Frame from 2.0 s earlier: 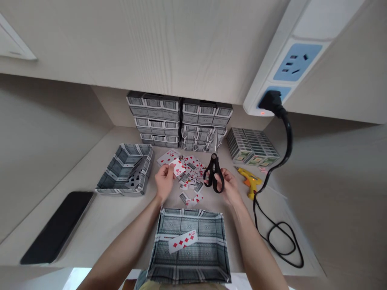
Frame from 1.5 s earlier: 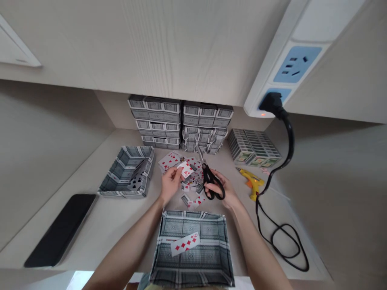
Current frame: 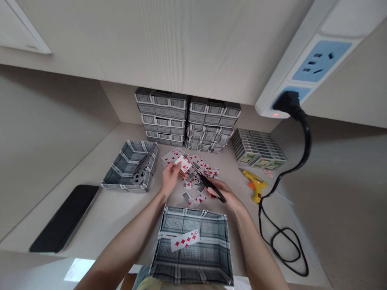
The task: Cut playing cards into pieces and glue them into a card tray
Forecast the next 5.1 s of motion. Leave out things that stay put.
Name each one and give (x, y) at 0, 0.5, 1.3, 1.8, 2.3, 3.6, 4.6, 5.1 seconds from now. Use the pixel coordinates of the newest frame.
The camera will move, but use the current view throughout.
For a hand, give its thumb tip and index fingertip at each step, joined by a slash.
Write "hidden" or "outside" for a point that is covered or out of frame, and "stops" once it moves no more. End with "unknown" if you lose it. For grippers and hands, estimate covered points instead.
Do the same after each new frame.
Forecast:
right hand: (208, 190)/(202, 181) (207, 188)/(200, 185) (205, 189)/(200, 193) (207, 191)/(197, 185) (208, 191)/(196, 185) (205, 190)/(196, 190) (200, 192)/(195, 185) (199, 192)/(194, 181)

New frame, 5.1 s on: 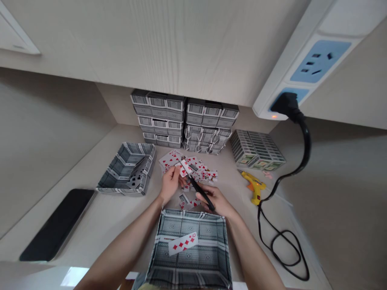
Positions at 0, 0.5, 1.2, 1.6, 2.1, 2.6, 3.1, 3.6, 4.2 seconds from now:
black-handled scissors: (197, 186) (207, 179) (215, 171) (219, 171) (212, 173) (214, 172) (209, 174) (207, 173) (206, 173)
left hand: (181, 167)/(182, 173) (184, 168)/(183, 177) (185, 171)/(183, 179) (185, 175)/(188, 172) (187, 177)/(192, 171) (191, 178)/(191, 168) (190, 179)/(188, 167) (187, 179)/(192, 168) (191, 179)/(188, 170)
right hand: (197, 195)/(192, 184) (205, 185)/(206, 173) (218, 181)/(218, 171) (224, 179)/(224, 170) (217, 181)/(214, 172) (222, 181)/(217, 172) (218, 183)/(213, 174) (214, 181)/(211, 174) (213, 181)/(209, 174)

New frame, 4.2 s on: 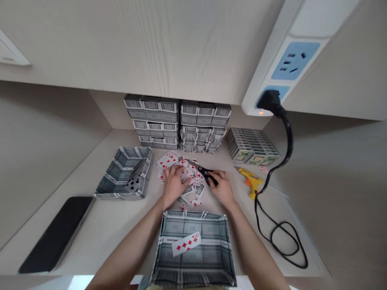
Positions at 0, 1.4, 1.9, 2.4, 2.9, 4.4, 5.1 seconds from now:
left hand: (189, 179)/(186, 170) (194, 182)/(193, 177) (196, 187)/(195, 176) (196, 187)/(195, 176) (196, 186)/(195, 180) (196, 183)/(193, 182) (196, 184)/(196, 179)
right hand: (211, 179)/(207, 173) (194, 190)/(193, 175) (200, 187)/(197, 173) (200, 188)/(197, 176) (199, 187)/(197, 180) stops

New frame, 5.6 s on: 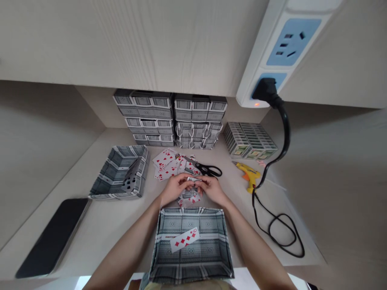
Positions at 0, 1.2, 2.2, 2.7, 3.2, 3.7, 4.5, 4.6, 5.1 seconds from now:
left hand: (193, 183)/(194, 179) (194, 184)/(193, 182) (193, 182)/(188, 189) (192, 178)/(188, 188) (192, 177)/(187, 187) (189, 175)/(186, 184) (187, 174)/(187, 181) (188, 174)/(187, 182) (192, 178)/(190, 181)
right hand: (195, 182)/(192, 181) (195, 183)/(197, 185) (189, 188)/(191, 190) (190, 187)/(191, 190) (190, 186)/(189, 191) (196, 180)/(190, 187) (196, 179)/(192, 183) (196, 179)/(192, 182) (202, 174)/(201, 177)

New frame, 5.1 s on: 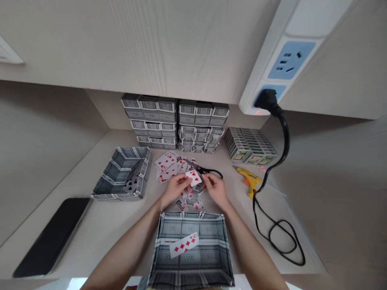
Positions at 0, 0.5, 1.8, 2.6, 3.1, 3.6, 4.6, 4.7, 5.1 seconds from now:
black-handled scissors: (204, 171) (204, 174) (214, 171) (198, 186) stops
red-pip half playing card: (193, 177) (184, 169) stops
left hand: (193, 180)/(191, 184) (183, 172)/(182, 179) stops
right hand: (204, 177)/(202, 180) (210, 179)/(211, 171) (225, 178)/(208, 171) (205, 194)/(192, 186) (204, 194)/(192, 187) (204, 192)/(192, 187) (201, 194)/(190, 184) stops

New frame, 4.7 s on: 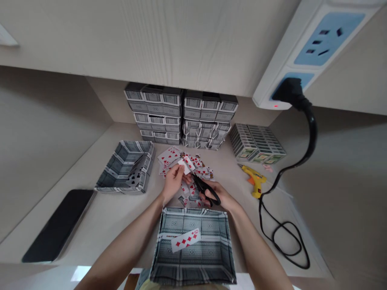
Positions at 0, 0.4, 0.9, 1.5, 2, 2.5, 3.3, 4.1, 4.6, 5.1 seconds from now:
black-handled scissors: (200, 183) (200, 183) (199, 182) (199, 184) (201, 180) (214, 167) stops
large tray made of playing cards: (193, 245) (193, 245) (193, 245) (193, 245) (193, 245) (193, 245) (193, 245) (197, 226) (199, 229) (199, 229)
stack of playing cards: (137, 170) (137, 170) (137, 170) (137, 170) (137, 170) (137, 170) (137, 170) (137, 170) (137, 170) (124, 156)
left hand: (185, 167)/(187, 172) (185, 167)/(187, 173) (185, 167)/(186, 172) (185, 167)/(185, 172) (183, 167)/(184, 173) (196, 187)/(194, 178) (193, 179)/(197, 172) (187, 199)/(195, 197) (145, 159)/(148, 153) unknown
right hand: (204, 192)/(193, 181) (204, 192)/(192, 180) (203, 193)/(192, 182) (199, 194)/(192, 181) (200, 189)/(196, 178) (214, 177)/(216, 166) (217, 177)/(221, 164) (216, 176)/(217, 168) stops

